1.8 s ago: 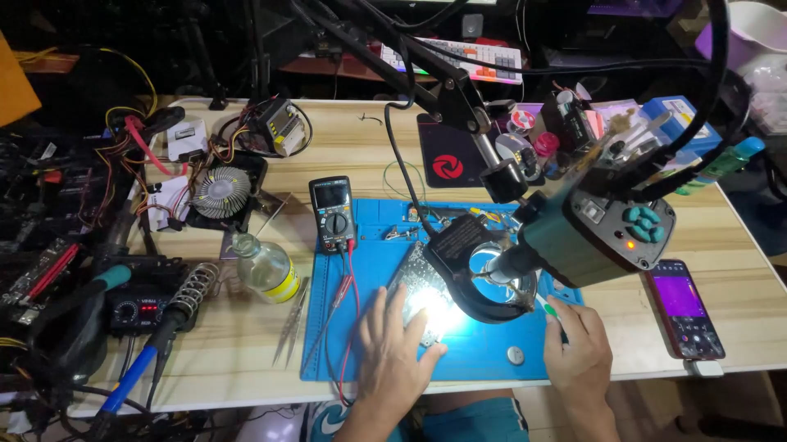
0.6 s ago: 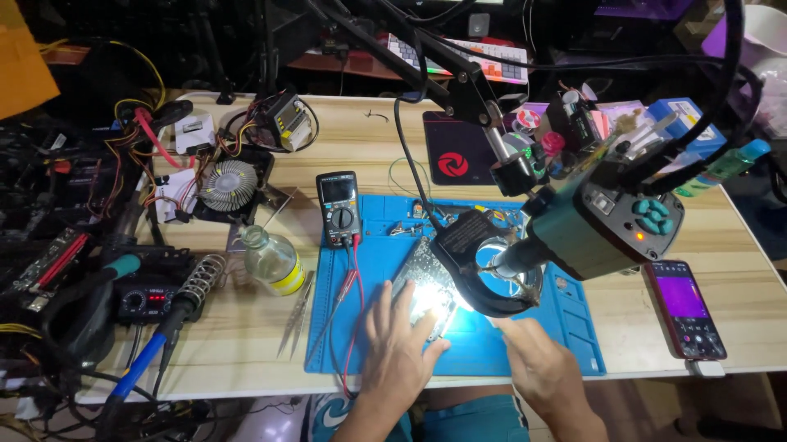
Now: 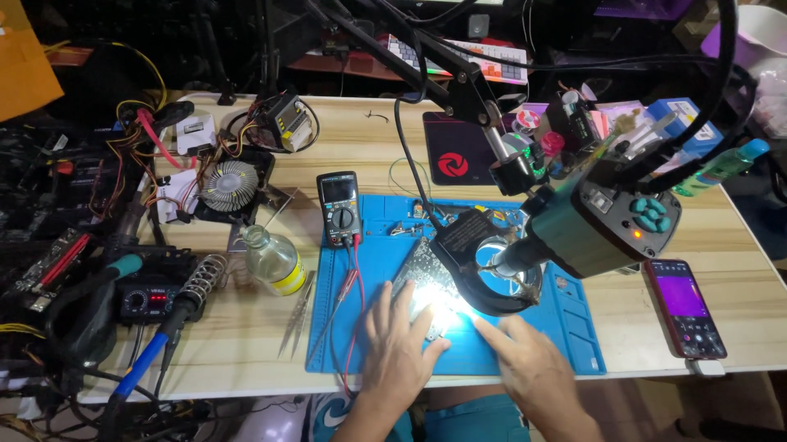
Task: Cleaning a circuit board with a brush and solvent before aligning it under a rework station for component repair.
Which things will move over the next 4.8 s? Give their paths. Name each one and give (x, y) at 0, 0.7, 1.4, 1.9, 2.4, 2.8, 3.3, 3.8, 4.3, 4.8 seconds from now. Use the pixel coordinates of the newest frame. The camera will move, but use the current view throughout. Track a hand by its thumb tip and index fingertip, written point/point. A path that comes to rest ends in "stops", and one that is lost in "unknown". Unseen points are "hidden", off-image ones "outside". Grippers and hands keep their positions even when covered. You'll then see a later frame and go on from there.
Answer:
white and green toothbrush: (475, 319) (471, 314) (469, 315) (491, 318) (552, 302) (547, 310) (547, 313) stops
right hand: (502, 346)/(478, 318) (501, 335)/(471, 312) (499, 338)/(466, 310) (520, 339)/(491, 321) (565, 323)/(558, 304) (557, 324)/(552, 304) stops

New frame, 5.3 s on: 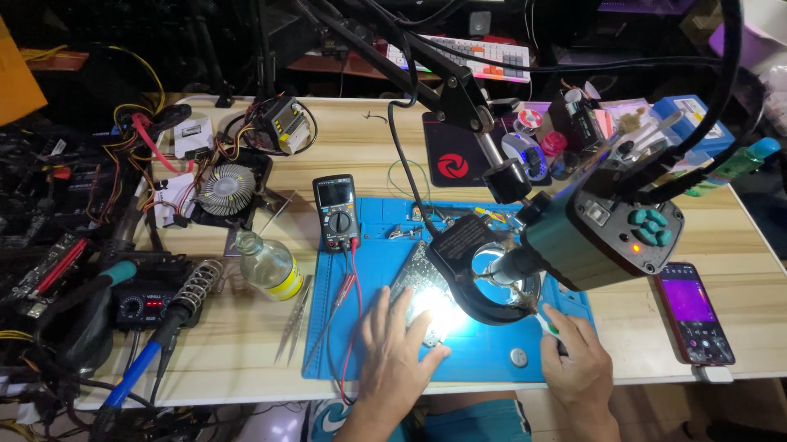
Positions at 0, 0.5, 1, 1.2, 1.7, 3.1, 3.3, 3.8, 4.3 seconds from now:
white and green toothbrush: (547, 324) (546, 325) (545, 326) (546, 326) (545, 326) (542, 332) (542, 334) (521, 331) (481, 322)
right hand: (557, 333)/(546, 308) (559, 333)/(546, 309) (559, 334)/(546, 309) (559, 334)/(546, 309) (557, 333)/(546, 309) (548, 335)/(544, 308) (530, 338)/(544, 309) (535, 342)/(523, 321) (502, 345)/(485, 320)

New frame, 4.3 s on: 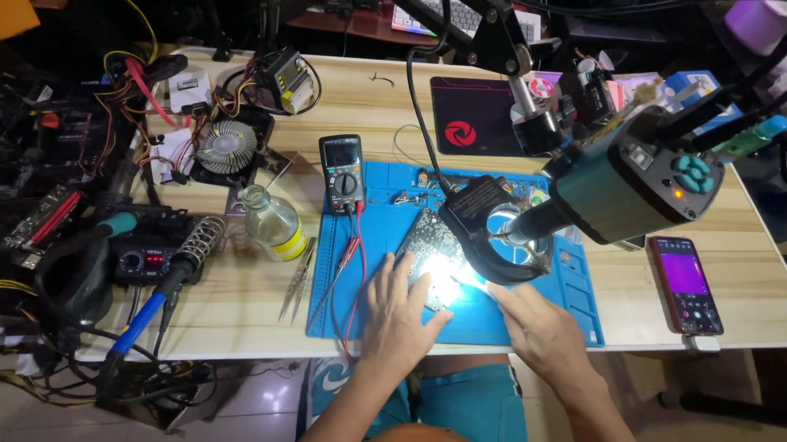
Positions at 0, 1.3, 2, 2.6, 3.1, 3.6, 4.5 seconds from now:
right hand: (504, 309)/(488, 284) (502, 297)/(476, 275) (509, 305)/(474, 277) (506, 301)/(477, 281) (498, 293)/(469, 266) (508, 297)/(470, 268) (510, 302)/(483, 276)

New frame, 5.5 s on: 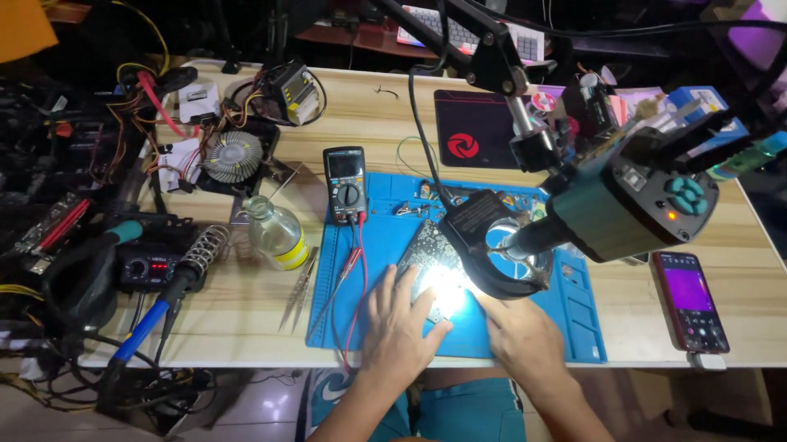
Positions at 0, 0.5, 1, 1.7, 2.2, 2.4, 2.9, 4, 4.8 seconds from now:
white and green toothbrush: (473, 291) (481, 292) (485, 300) (468, 299) (476, 288) (473, 293) (477, 283) (529, 299) (531, 304)
right hand: (491, 311)/(471, 280) (509, 315)/(477, 288) (514, 320)/(493, 299) (488, 318)/(469, 300) (500, 309)/(477, 285) (495, 314)/(475, 290) (503, 302)/(474, 272) (539, 314)/(531, 291) (535, 313)/(532, 295)

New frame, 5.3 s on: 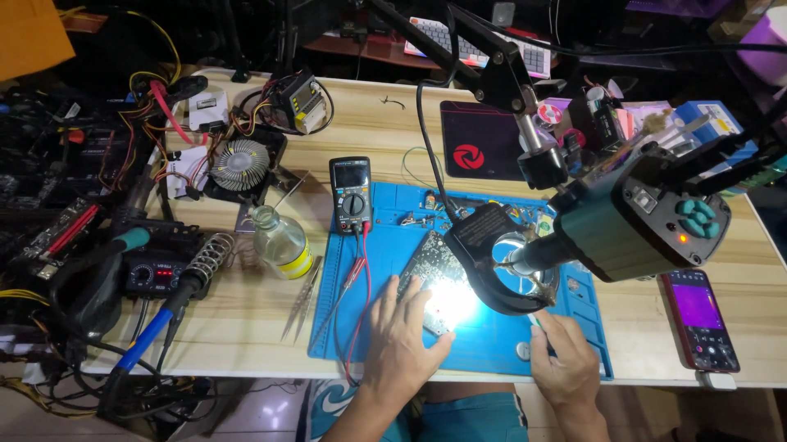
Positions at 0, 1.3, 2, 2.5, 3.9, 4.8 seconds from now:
white and green toothbrush: (535, 320) (536, 321) (535, 321) (535, 321) (535, 322) (498, 315)
left hand: (450, 335)/(429, 294) (446, 334)/(434, 311) stops
right hand: (537, 329)/(535, 310) (536, 328)/(535, 313) (536, 329)/(535, 311) (535, 327)/(535, 311) (535, 329)/(535, 311) (509, 327)/(506, 334)

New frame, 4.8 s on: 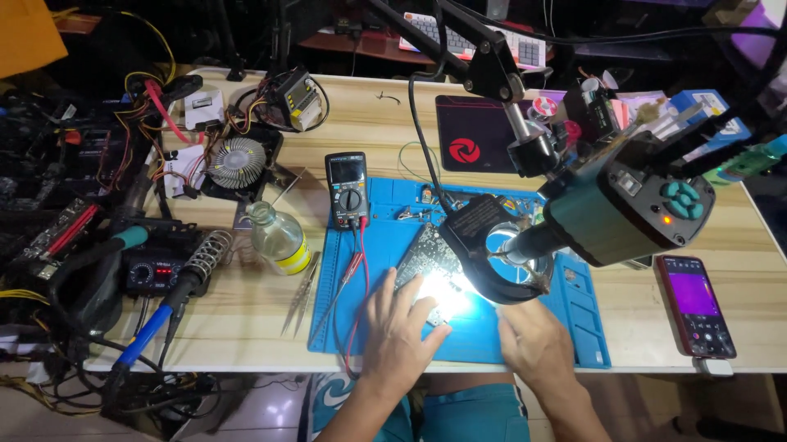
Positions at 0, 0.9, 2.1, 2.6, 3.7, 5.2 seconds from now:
white and green toothbrush: (496, 306) (491, 303) (473, 301) (475, 303) (502, 305) (565, 281)
right hand: (507, 316)/(503, 324) (502, 315)/(505, 331) (488, 315)/(469, 292) (490, 321)/(468, 297) (514, 304)/(519, 323) (581, 309)/(577, 287)

